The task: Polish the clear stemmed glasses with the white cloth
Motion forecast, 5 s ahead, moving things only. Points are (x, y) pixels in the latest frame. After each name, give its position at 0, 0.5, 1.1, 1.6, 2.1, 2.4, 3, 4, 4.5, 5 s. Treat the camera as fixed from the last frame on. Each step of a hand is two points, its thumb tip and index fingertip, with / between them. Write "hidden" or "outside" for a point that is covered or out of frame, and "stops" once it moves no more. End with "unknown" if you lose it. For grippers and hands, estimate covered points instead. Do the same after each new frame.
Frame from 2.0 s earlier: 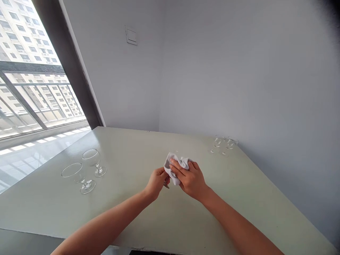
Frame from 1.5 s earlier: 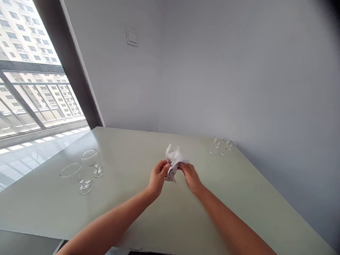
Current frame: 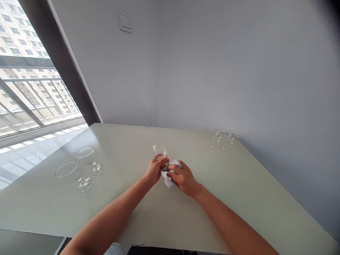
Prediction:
white cloth: (170, 174) (174, 175) (168, 192) (177, 192) (177, 192) (177, 192) (177, 192) (178, 179) (183, 173) (187, 167)
clear stemmed glass: (161, 156) (163, 157) (151, 149) (164, 154) (196, 144) (205, 140) stops
clear stemmed glass: (90, 160) (90, 160) (90, 160) (90, 160) (90, 160) (90, 160) (90, 160) (90, 160) (98, 157) (172, 152)
left hand: (165, 155)/(163, 155) (166, 156)/(162, 152) (160, 153)/(152, 147) (168, 160)/(161, 152) (176, 174)/(175, 163) (176, 173)/(177, 167) (164, 163)/(167, 159) (103, 167)/(92, 168) (109, 158)/(107, 157) (168, 161)/(170, 160)
right hand: (171, 176)/(166, 176) (176, 163)/(170, 164) (166, 179)/(166, 181) (173, 165)/(170, 164) (190, 150)/(188, 152) (202, 147)/(201, 148) (193, 152)/(193, 155) (184, 162)/(183, 163) unknown

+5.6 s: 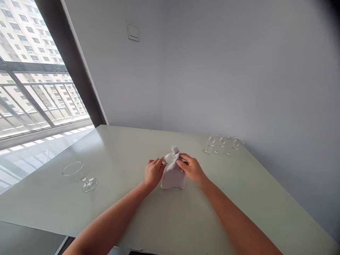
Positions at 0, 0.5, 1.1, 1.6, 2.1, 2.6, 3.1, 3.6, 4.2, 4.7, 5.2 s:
white cloth: (173, 171) (174, 169) (179, 173) (178, 168) (176, 171) (182, 168) (184, 153) (173, 156) (177, 159) (171, 158) (166, 179)
clear stemmed glass: (168, 161) (168, 165) (169, 175) (170, 163) (170, 163) (173, 169) (171, 165) (167, 164) (172, 160) (169, 158) (164, 161)
left hand: (165, 164)/(166, 161) (166, 166)/(168, 162) (170, 177)/(170, 182) (168, 166)/(168, 164) (166, 165)/(169, 162) (172, 172)/(170, 176) (168, 166)/(171, 175) (169, 170)/(166, 176) (170, 167)/(169, 166) (166, 166)/(169, 163) (168, 164)/(168, 157)
right hand: (178, 161)/(175, 159) (175, 172)/(172, 171) (182, 182)/(185, 183) (180, 166)/(177, 166) (179, 161)/(178, 163) (185, 178)/(182, 182) (192, 162)/(180, 158) (175, 171)/(170, 164) (184, 152)/(183, 156) (171, 164)/(167, 159) (170, 164)/(165, 168)

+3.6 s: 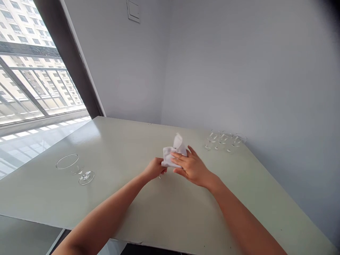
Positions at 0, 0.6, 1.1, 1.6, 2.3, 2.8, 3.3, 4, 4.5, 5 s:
white cloth: (174, 152) (178, 155) (172, 153) (166, 174) (176, 154) (166, 167) (169, 179) (173, 196) stops
clear stemmed glass: (167, 159) (172, 155) (170, 153) (165, 156) (154, 151) (158, 150) (157, 153) (181, 145) (199, 139) (200, 139)
left hand: (170, 165)/(166, 171) (170, 162)/(169, 162) (166, 162)/(169, 159) (169, 160)/(169, 152) (159, 151)/(154, 148) (162, 151)/(162, 152) (163, 153)/(153, 146) (171, 160)/(164, 146) (167, 165)/(167, 157) (167, 165)/(167, 157)
right hand: (176, 167)/(171, 159) (186, 148)/(184, 152) (172, 160)/(168, 155) (171, 159)/(166, 164) (169, 165)/(167, 160) (169, 167)/(165, 165) unknown

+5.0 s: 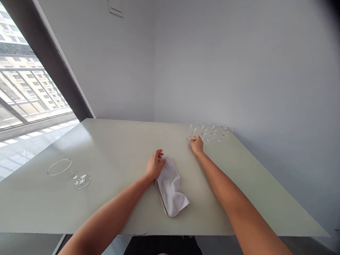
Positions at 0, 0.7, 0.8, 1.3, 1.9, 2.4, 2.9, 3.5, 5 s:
white cloth: (172, 188) (169, 187) (171, 184) (174, 178) (165, 162) (164, 163) (168, 170) (177, 170) (185, 182)
clear stemmed glass: (67, 173) (67, 173) (67, 173) (99, 162) (156, 146) (158, 156) (160, 164) (166, 166) (173, 172)
left hand: (163, 160)/(163, 153) (116, 182)/(114, 180) (84, 186)/(73, 186) (102, 166)/(103, 163) (152, 151)/(154, 143) (157, 157)/(161, 150) (160, 167)/(166, 156) (166, 168)/(166, 169) (171, 174)/(171, 177)
right hand: (191, 140)/(191, 138) (169, 166)/(173, 168) (171, 164)/(173, 163) (175, 160)/(176, 156) (166, 156)/(162, 148) (167, 158)/(162, 156) (171, 170)/(167, 168) (180, 174)/(177, 172) (186, 186)/(184, 185)

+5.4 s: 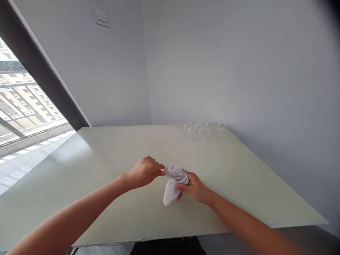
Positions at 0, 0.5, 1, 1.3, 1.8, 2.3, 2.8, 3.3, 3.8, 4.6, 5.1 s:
white cloth: (174, 183) (173, 183) (170, 178) (174, 179) (172, 156) (172, 146) (164, 145) (165, 159) (171, 151) (164, 152) (168, 154)
clear stemmed glass: (166, 171) (167, 169) (167, 168) (164, 179) (161, 167) (167, 152) (170, 141) (165, 143) (155, 142) (156, 141) (156, 144)
left hand: (163, 171)/(161, 174) (165, 171)/(162, 170) (160, 168)/(167, 163) (162, 177)/(162, 182) (161, 170)/(159, 175) (165, 159)/(164, 150) (166, 149)/(165, 140) (166, 145)/(168, 140) (159, 141)/(157, 139) (161, 140)/(163, 144) (168, 144)/(162, 142)
right hand: (177, 185)/(173, 181) (177, 177)/(174, 176) (178, 168)/(176, 173) (179, 185)/(171, 186) (175, 174)/(168, 164) (178, 141)/(177, 144) (169, 144)/(168, 147) (170, 145)/(165, 149) (174, 143)/(178, 151) (168, 153)/(166, 150) (170, 148)/(169, 148)

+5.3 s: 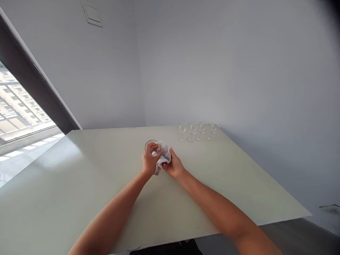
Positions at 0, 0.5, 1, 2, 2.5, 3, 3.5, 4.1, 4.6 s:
white cloth: (163, 157) (155, 178) (153, 188) (153, 188) (152, 188) (165, 144) (165, 165) (148, 140) (57, 163)
clear stemmed glass: (154, 149) (140, 137) (176, 148) (210, 137) (221, 134) stops
left hand: (163, 151)/(157, 146) (149, 141)/(142, 136) (177, 158)/(174, 151) (150, 175)/(152, 171) (142, 175)/(147, 170) (122, 168)/(125, 159) (155, 166)/(159, 156) (155, 143)/(152, 138) (74, 158)/(66, 157)
right hand: (169, 148)/(164, 151) (155, 166)/(153, 164) (172, 159)/(172, 163) unknown

